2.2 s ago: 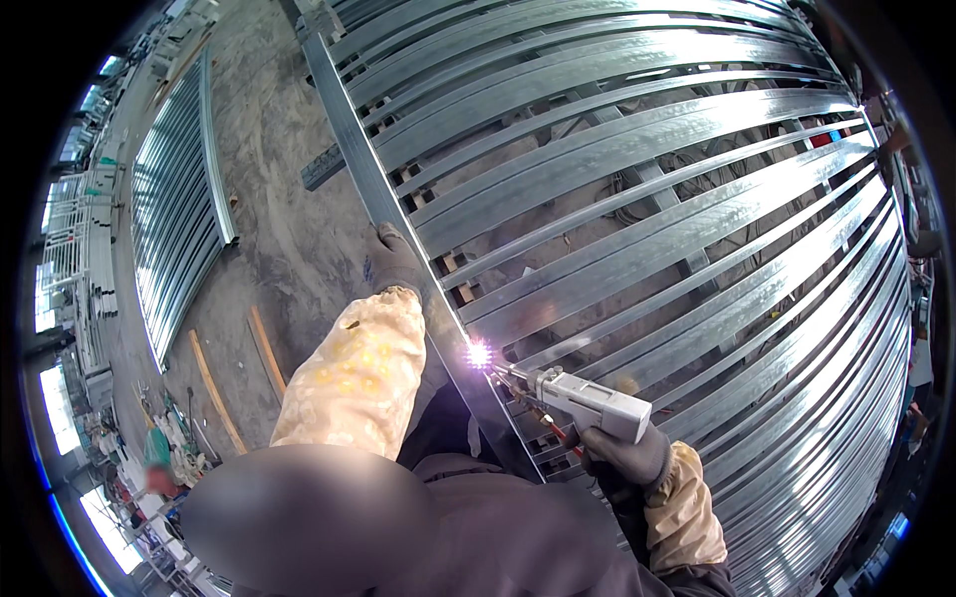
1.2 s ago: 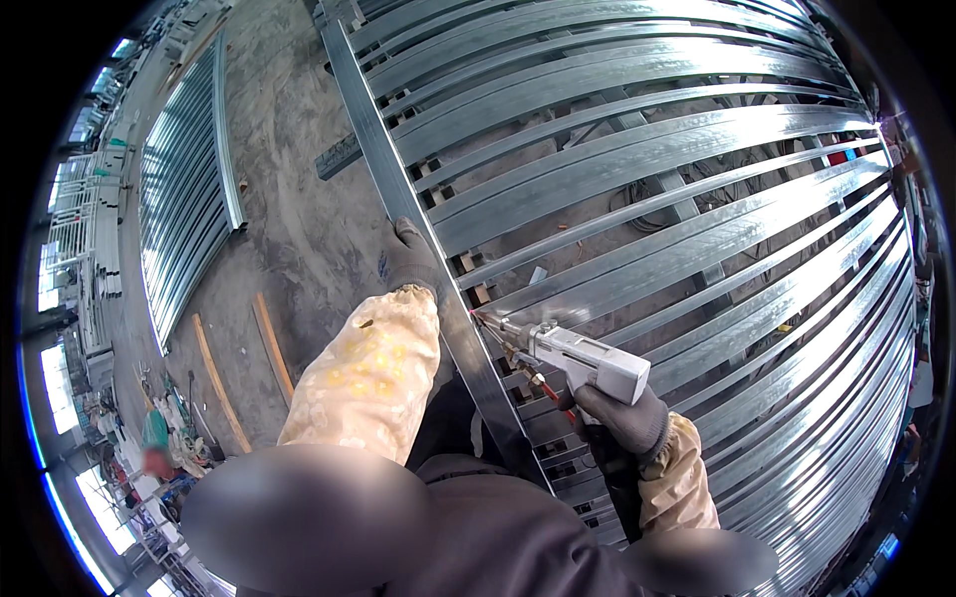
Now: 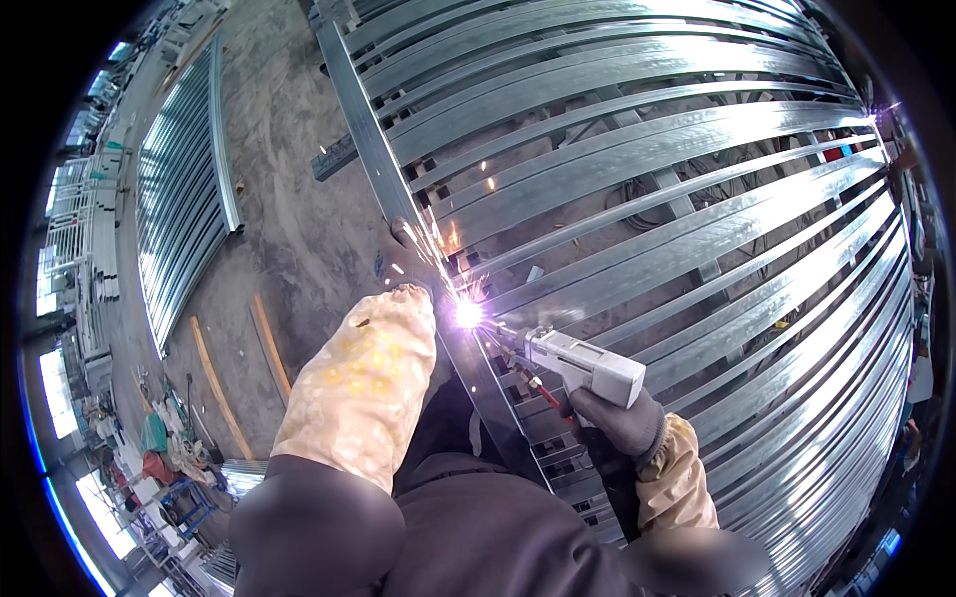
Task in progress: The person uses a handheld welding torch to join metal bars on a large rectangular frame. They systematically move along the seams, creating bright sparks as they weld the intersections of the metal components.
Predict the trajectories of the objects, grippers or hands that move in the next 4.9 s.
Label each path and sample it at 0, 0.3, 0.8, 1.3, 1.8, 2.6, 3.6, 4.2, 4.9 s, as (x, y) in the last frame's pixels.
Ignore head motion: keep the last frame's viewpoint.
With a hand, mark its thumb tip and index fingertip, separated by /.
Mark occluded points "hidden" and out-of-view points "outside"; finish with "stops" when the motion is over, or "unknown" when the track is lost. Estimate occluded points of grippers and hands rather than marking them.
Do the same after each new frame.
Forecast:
silver handheld welding torch with hose: (580, 366) (581, 370) (584, 375) (585, 380) (587, 386) (589, 395) (592, 405) (594, 410) (603, 404)
right hand: (573, 396)/(563, 384) (575, 400)/(564, 384) (578, 407)/(567, 388) (576, 413)/(568, 395) (579, 418)/(571, 405) (585, 425)/(574, 394) (587, 437)/(578, 401) (587, 442)/(580, 410) (598, 439)/(586, 395)

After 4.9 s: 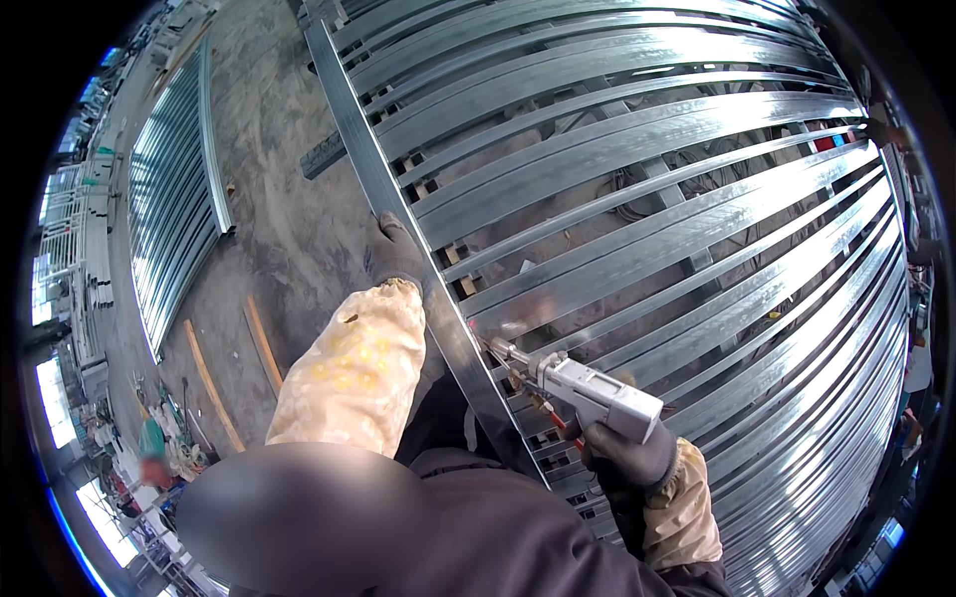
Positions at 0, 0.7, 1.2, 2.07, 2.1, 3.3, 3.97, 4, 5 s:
silver handheld welding torch with hose: (596, 396) (615, 395) (623, 428) (599, 418) (599, 418) (599, 421) (603, 426) (603, 427) (713, 441)
right hand: (592, 431)/(579, 387) (615, 425)/(605, 394) (622, 459)/(612, 428) (598, 448)/(588, 415) (598, 448)/(588, 415) (600, 452)/(587, 423) (602, 457)/(591, 426) (603, 457)/(591, 426) (709, 482)/(706, 440)

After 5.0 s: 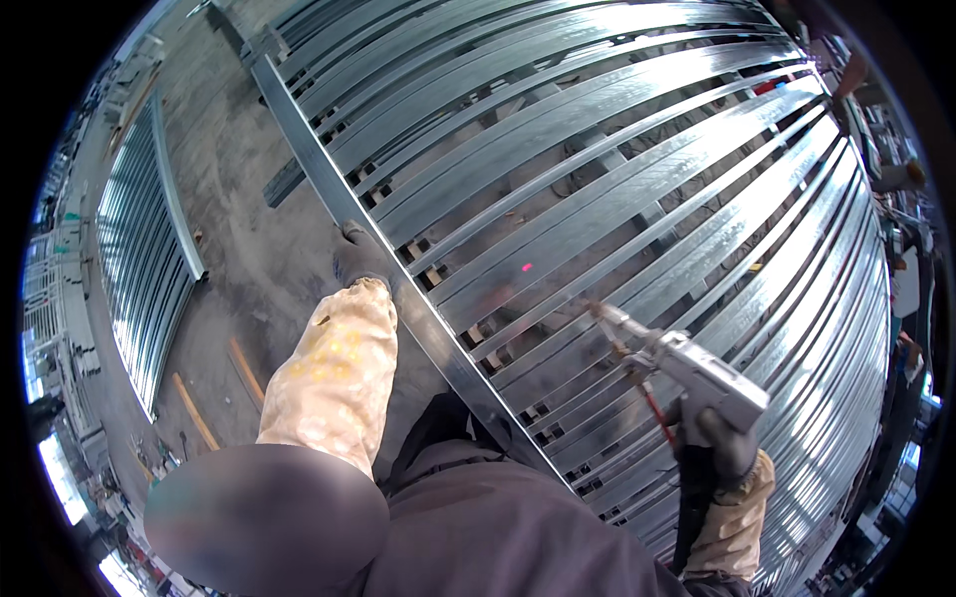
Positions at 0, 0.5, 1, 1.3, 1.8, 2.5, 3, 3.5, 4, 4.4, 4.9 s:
silver handheld welding torch with hose: (699, 376) outside hidden hidden (762, 468) (602, 398) (598, 406) (598, 410) stops
left hand: (346, 218)/(343, 222) (356, 210)/(353, 215) (408, 256)/(358, 239) (515, 394)/(464, 348) (513, 389)/(446, 375) (520, 399)/(450, 381) (519, 396)/(449, 380) (524, 400)/(449, 383) (523, 398)/(448, 384) stops
right hand: (704, 416)/(692, 378) outside unknown

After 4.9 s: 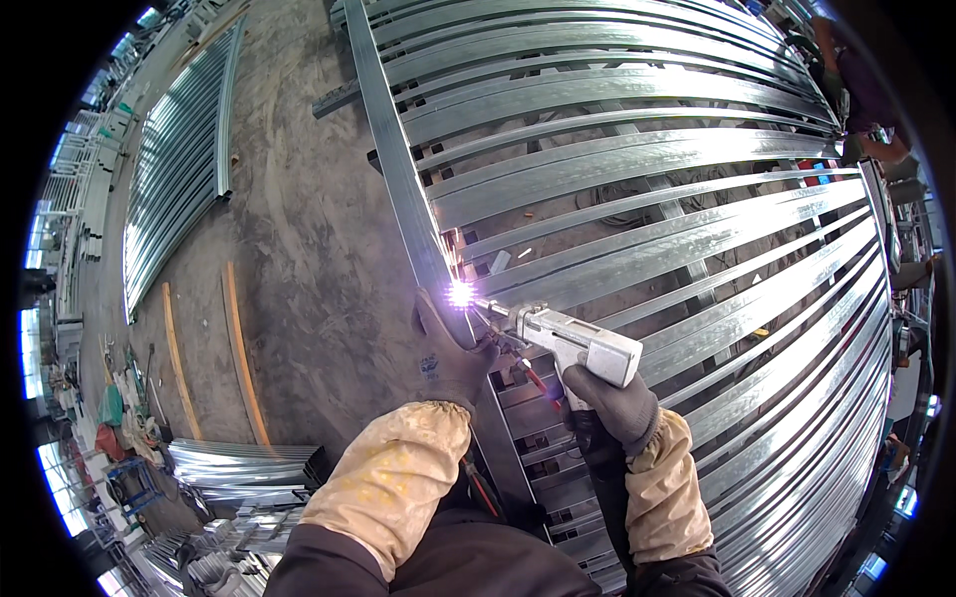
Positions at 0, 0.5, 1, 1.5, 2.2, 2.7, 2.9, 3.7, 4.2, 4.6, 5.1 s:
silver handheld welding torch with hose: (574, 345) (576, 348) (576, 350) (579, 353) (579, 360) (581, 363) (585, 366) (584, 373) (586, 378) (588, 381) (590, 387)
left hand: (488, 336)/(415, 292) (490, 334)/(417, 293) (483, 333)/(420, 289) (449, 330)/(421, 296) unknown
right hand: (569, 375)/(561, 380) (570, 382)/(563, 390) (571, 384)/(563, 389) (573, 384)/(564, 390) (573, 395)/(564, 384) (577, 397)/(568, 406) (578, 398)/(570, 405) (578, 406)/(572, 411) (581, 411)/(574, 420) (581, 414)/(570, 415) (582, 419)/(572, 406)

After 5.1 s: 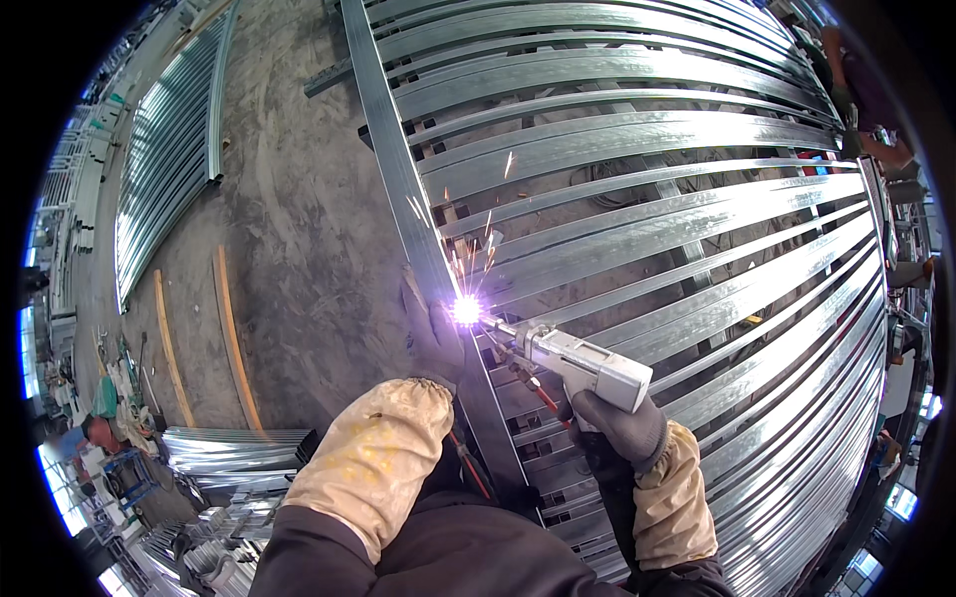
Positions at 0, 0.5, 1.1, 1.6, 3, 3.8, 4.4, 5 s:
silver handheld welding torch with hose: (583, 366) (584, 370) (590, 333) (565, 315) (564, 320) (594, 338) (622, 402) (590, 386)
right hand: (575, 398)/(564, 385) (577, 402)/(566, 404) (585, 366)/(569, 361) (562, 344)/(550, 350) (557, 348)/(549, 351) (608, 380)/(597, 358) (630, 432)/(615, 413) (596, 412)/(578, 395)

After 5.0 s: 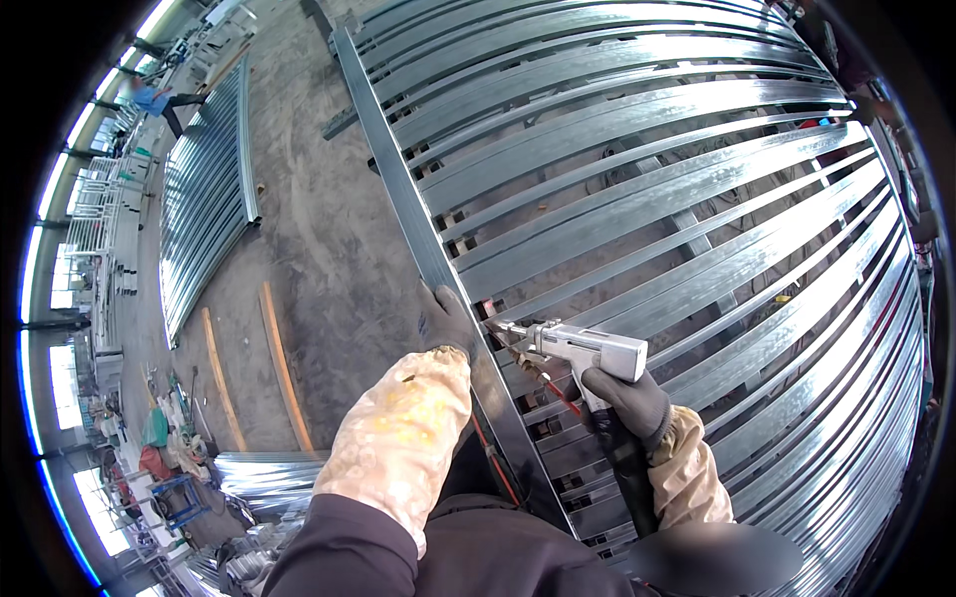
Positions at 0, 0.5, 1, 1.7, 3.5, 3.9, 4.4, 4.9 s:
silver handheld welding torch with hose: (583, 351) (583, 352) (582, 352) (586, 358) (601, 389) (595, 392) stops
left hand: (442, 286)/(419, 278) (441, 287)/(423, 280) (444, 286)/(430, 283) (445, 284)/(443, 283) (438, 282)/(417, 271) (439, 282)/(415, 272) (442, 282)/(420, 275) (443, 282)/(426, 275)
right hand: (588, 374)/(574, 363) (586, 374)/(573, 372) (586, 375)/(572, 378) (588, 384)/(576, 387) (600, 418)/(590, 398) (597, 418)/(585, 427) (594, 423)/(584, 432) (595, 428)/(586, 436)

